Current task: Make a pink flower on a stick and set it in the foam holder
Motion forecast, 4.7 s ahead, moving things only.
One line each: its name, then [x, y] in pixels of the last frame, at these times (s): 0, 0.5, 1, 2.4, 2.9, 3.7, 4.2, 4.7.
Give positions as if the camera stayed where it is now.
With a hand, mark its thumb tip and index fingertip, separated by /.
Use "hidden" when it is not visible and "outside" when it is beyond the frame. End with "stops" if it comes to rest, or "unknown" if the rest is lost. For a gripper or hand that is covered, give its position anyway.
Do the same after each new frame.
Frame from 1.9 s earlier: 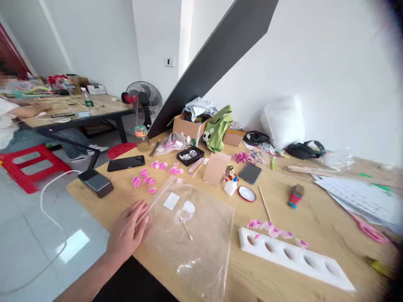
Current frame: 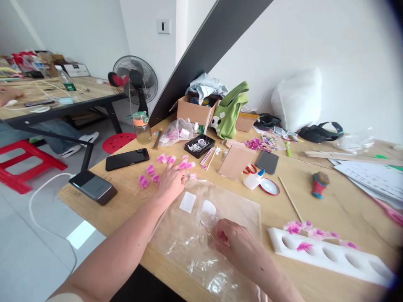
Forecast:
small wooden glue applicator stick: [208, 231] [209, 230] [219, 228] [221, 212] stops
pale pink petal on wire: [193, 176] [193, 176] [195, 172] [207, 191] [207, 191] [204, 190] [206, 195] [206, 196]
left hand: [184, 177]/[186, 181] [185, 176]/[187, 181] [184, 174]/[189, 180] [196, 190]/[197, 194] [197, 191]/[197, 195] [197, 189]/[195, 191] [199, 193]/[197, 195] [200, 194]/[198, 196]
right hand: [222, 241]/[221, 244] [224, 238]/[220, 244] [225, 231]/[223, 236] [228, 211]/[223, 217] stops

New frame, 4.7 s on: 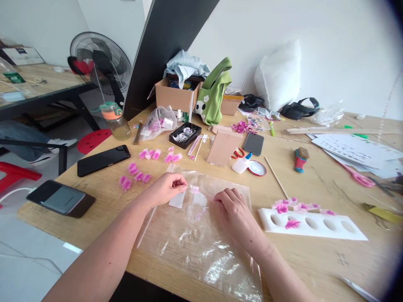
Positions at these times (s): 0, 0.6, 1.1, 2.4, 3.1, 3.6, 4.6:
small wooden glue applicator stick: [211, 201] [214, 197] [215, 198] [211, 198] [218, 192] [216, 190] [209, 202]
pale pink petal on wire: [195, 189] [200, 199] [199, 198] [198, 196] [194, 177] [186, 168] [194, 196]
left hand: [187, 188]/[186, 191] [192, 194]/[191, 198] [190, 193]/[190, 198] [188, 193]/[189, 196] [188, 183]/[185, 183] [181, 177]/[180, 177] [189, 193]/[185, 196]
right hand: [219, 200]/[215, 205] [224, 198]/[220, 203] [223, 198]/[219, 202] [218, 198]/[216, 204] [227, 194]/[222, 199] [226, 195]/[222, 198] [219, 202]/[215, 208]

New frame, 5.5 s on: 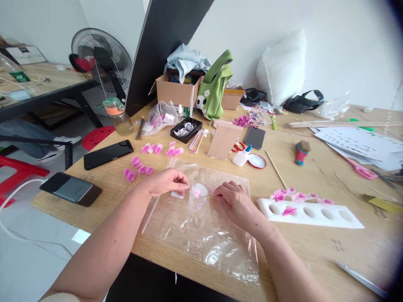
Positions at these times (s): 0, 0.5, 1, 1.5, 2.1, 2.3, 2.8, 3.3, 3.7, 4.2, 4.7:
small wooden glue applicator stick: [210, 196] [205, 197] [205, 197] [207, 199] [210, 198] [206, 202] [206, 201] [205, 198] [204, 198] [203, 202] [212, 198]
right hand: [219, 196]/[215, 201] [213, 197]/[210, 202] [212, 197]/[210, 202] [214, 198]/[211, 205] [219, 197]/[217, 204] [216, 200]/[213, 207] [214, 201]/[212, 208] [213, 197]/[210, 203] [211, 197]/[209, 203] [213, 201]/[210, 207] [223, 197]/[220, 204]

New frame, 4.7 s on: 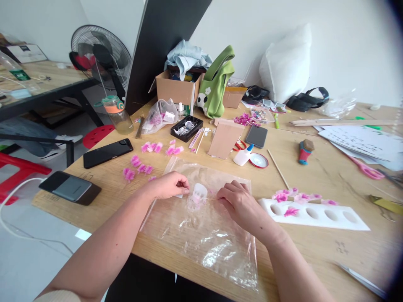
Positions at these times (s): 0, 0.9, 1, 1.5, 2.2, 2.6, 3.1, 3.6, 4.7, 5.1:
small wooden glue applicator stick: [212, 198] [208, 199] [206, 200] [205, 202] [206, 202] [207, 197] [205, 201] [203, 201] [204, 202] [210, 199]
right hand: [223, 197]/[220, 204] [218, 198]/[215, 205] [217, 199]/[213, 207] [212, 202]/[212, 209] [214, 201]/[212, 207] [217, 195]/[214, 202] [214, 199]/[211, 206] [211, 199]/[209, 206] [214, 200]/[211, 208] [220, 199]/[218, 206]

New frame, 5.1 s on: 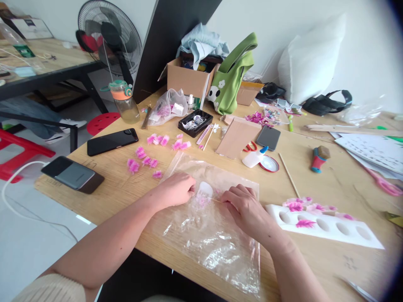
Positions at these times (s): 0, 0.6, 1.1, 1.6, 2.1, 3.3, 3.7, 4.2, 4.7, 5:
small wooden glue applicator stick: [216, 200] [208, 200] [210, 199] [209, 201] [210, 202] [217, 200] [213, 203] [209, 202] [207, 199] [210, 200]
right hand: [226, 200]/[224, 208] [216, 201]/[212, 208] [218, 200]/[214, 207] [215, 202]/[213, 210] [218, 202]/[214, 210] [230, 200]/[226, 207] [225, 201]/[220, 208] [221, 201]/[215, 208] [213, 201]/[210, 207] [218, 200]/[212, 205]

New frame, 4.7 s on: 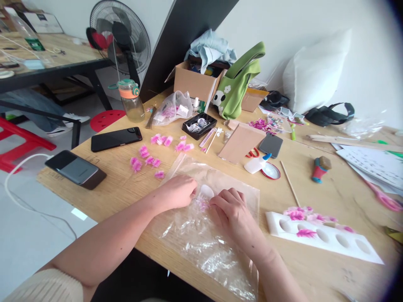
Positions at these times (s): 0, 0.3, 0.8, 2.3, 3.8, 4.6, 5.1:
small wooden glue applicator stick: [208, 202] [211, 203] [212, 203] [212, 204] [215, 207] [215, 206] [213, 209]
right hand: [214, 205]/[211, 210] [220, 204]/[213, 209] [224, 202]/[217, 208] [220, 203]/[215, 209] [227, 208]/[221, 214] stops

